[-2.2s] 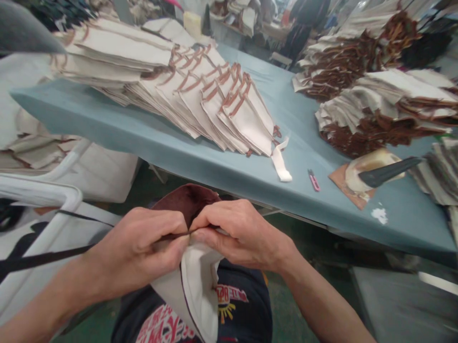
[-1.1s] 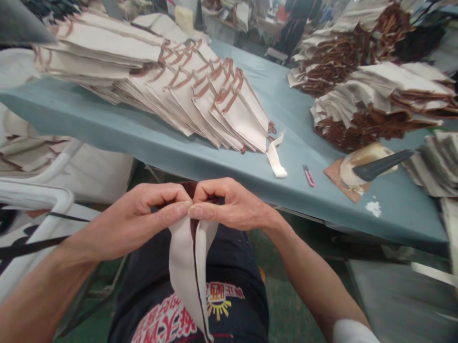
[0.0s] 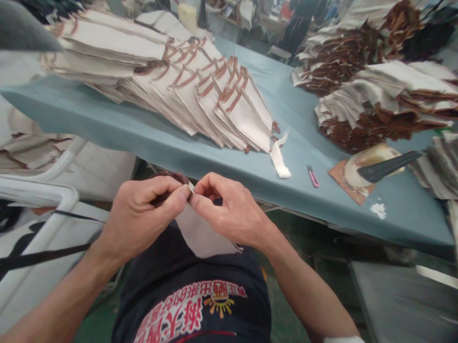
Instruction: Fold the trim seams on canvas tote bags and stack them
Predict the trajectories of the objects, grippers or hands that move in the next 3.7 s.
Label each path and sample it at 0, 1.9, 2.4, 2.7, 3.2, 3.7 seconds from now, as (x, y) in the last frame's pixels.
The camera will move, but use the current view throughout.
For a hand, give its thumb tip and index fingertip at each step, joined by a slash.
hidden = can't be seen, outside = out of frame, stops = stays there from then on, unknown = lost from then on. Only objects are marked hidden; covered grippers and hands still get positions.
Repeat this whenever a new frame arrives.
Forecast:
cream canvas bag with brown trim: (197, 227) (191, 209) (220, 203) (240, 198) (256, 203) (258, 197)
right hand: (185, 199)/(197, 203) (195, 220)/(202, 219) (273, 185)/(274, 181) (273, 166)/(277, 160) (271, 143)/(275, 148) (282, 135)/(282, 137)

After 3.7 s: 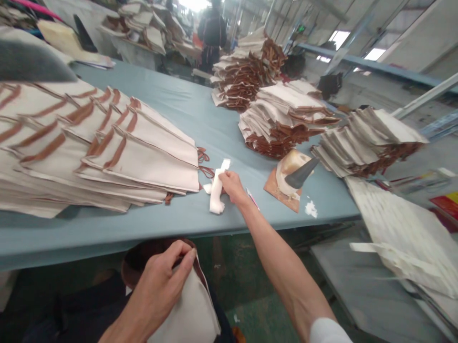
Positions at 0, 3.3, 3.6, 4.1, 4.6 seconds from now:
cream canvas bag with brown trim: (182, 295) hidden (185, 296) (190, 291) (195, 277)
white fabric strip: hidden (203, 218) (205, 213) (215, 192) (222, 178)
bundle of white fabric strips: (218, 189) (212, 200) stops
right hand: (211, 169)/(213, 168) (205, 217)/(204, 226) (207, 210)/(210, 218) (229, 167)/(231, 175) (238, 138)/(242, 136)

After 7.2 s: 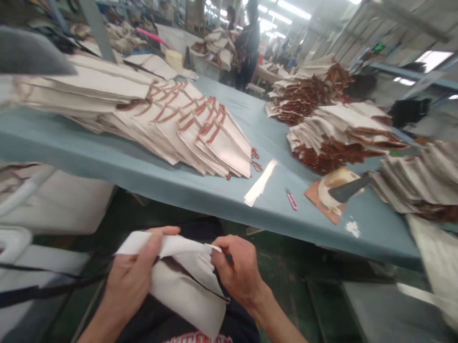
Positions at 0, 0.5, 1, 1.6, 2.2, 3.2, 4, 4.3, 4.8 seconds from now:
cream canvas bag with brown trim: (188, 291) (173, 299) (161, 321) (160, 275) (157, 279) (153, 275) (156, 302) (155, 303) (153, 305)
white fabric strip: (168, 245) (195, 259) (174, 279) (181, 263) (182, 292) (178, 304) (175, 288) (174, 289) (172, 294)
left hand: (161, 231)/(174, 235) (185, 248)/(194, 253) (189, 278)/(186, 301) (197, 278)/(187, 299) (174, 302)/(163, 325) (162, 276)/(150, 307) (162, 268)/(142, 310) (163, 268)/(140, 308) (161, 271)/(134, 309)
right hand: (211, 249)/(207, 258) (226, 253)/(220, 264) (184, 265)/(183, 262) (181, 265)/(179, 268) (189, 288)/(183, 300) (170, 295)/(178, 309) (170, 276)/(182, 286) (167, 275)/(180, 286) (160, 277)/(177, 288)

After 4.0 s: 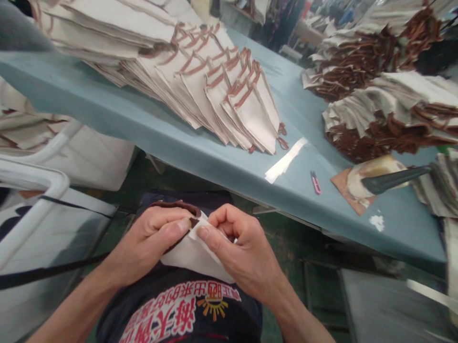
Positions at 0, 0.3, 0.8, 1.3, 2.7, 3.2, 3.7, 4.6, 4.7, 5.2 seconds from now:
cream canvas bag with brown trim: (185, 246) (184, 246) (181, 248) (179, 249) (180, 251) (179, 255) (193, 263) (200, 261) (199, 265) (190, 269)
white fabric strip: (202, 238) (201, 239) (198, 243) (196, 244) (196, 244) (188, 246) (201, 269) (189, 286) (185, 290) (172, 294)
left hand: (191, 218)/(172, 251) (191, 219)/(170, 249) (188, 221)/(164, 248) (186, 220)/(162, 248) (185, 220)/(161, 249) (181, 219)/(167, 255) (190, 240)/(159, 264) (176, 232)/(172, 241) (175, 230)/(171, 241) (179, 222)/(176, 236)
right hand: (197, 227)/(208, 238) (194, 226)/(205, 238) (187, 227)/(201, 239) (180, 228)/(198, 242) (186, 228)/(201, 241) (179, 235)/(205, 243) (165, 247)/(202, 249) (191, 229)/(191, 225) (188, 229)/(177, 223) (178, 224)/(183, 232)

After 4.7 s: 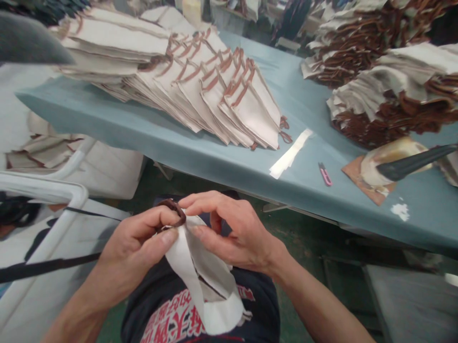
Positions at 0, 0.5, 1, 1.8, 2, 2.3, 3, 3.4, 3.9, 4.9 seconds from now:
cream canvas bag with brown trim: (206, 262) (198, 265) (200, 261) (207, 256) (209, 255) (207, 262) (206, 258) (199, 257) (193, 250) (197, 247)
white fabric strip: (195, 286) (183, 289) (188, 292) (192, 285) (193, 282) (193, 288) (195, 288) (199, 293) (206, 291) (206, 293)
left hand: (182, 230)/(179, 240) (185, 222)/(184, 236) (191, 218)/(187, 236) (201, 217)/(189, 227) (207, 214)/(190, 224) (206, 222)/(195, 226) (199, 228)/(197, 229) (195, 231)/(190, 230) (186, 233)/(188, 236) unknown
right hand: (193, 228)/(182, 222) (184, 223)/(189, 231) (196, 211)/(199, 229) (203, 207)/(198, 214) (204, 206)/(202, 214) (202, 216)/(204, 223) (207, 216)/(209, 222) (196, 233)/(203, 235) (183, 241)/(198, 234) (184, 240)/(196, 236)

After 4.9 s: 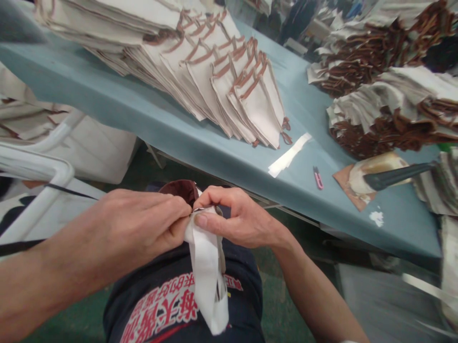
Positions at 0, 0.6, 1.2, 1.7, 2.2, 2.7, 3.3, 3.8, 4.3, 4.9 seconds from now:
cream canvas bag with brown trim: (199, 233) (191, 233) (202, 239) (208, 242) (208, 241) (209, 243) (200, 247) (200, 248) (192, 237) (200, 239)
white fabric strip: (207, 278) (208, 276) (203, 270) (203, 266) (201, 268) (199, 267) (198, 271) (196, 276) (207, 266) (211, 265)
right hand: (186, 226)/(197, 223) (180, 233)/(194, 221) (195, 214)/(197, 216) (197, 214)/(197, 217) (198, 211)/(195, 215) (195, 210)/(194, 215) (199, 211)/(200, 215) (198, 218)/(195, 223) (210, 216)/(193, 220) (219, 217)/(208, 222)

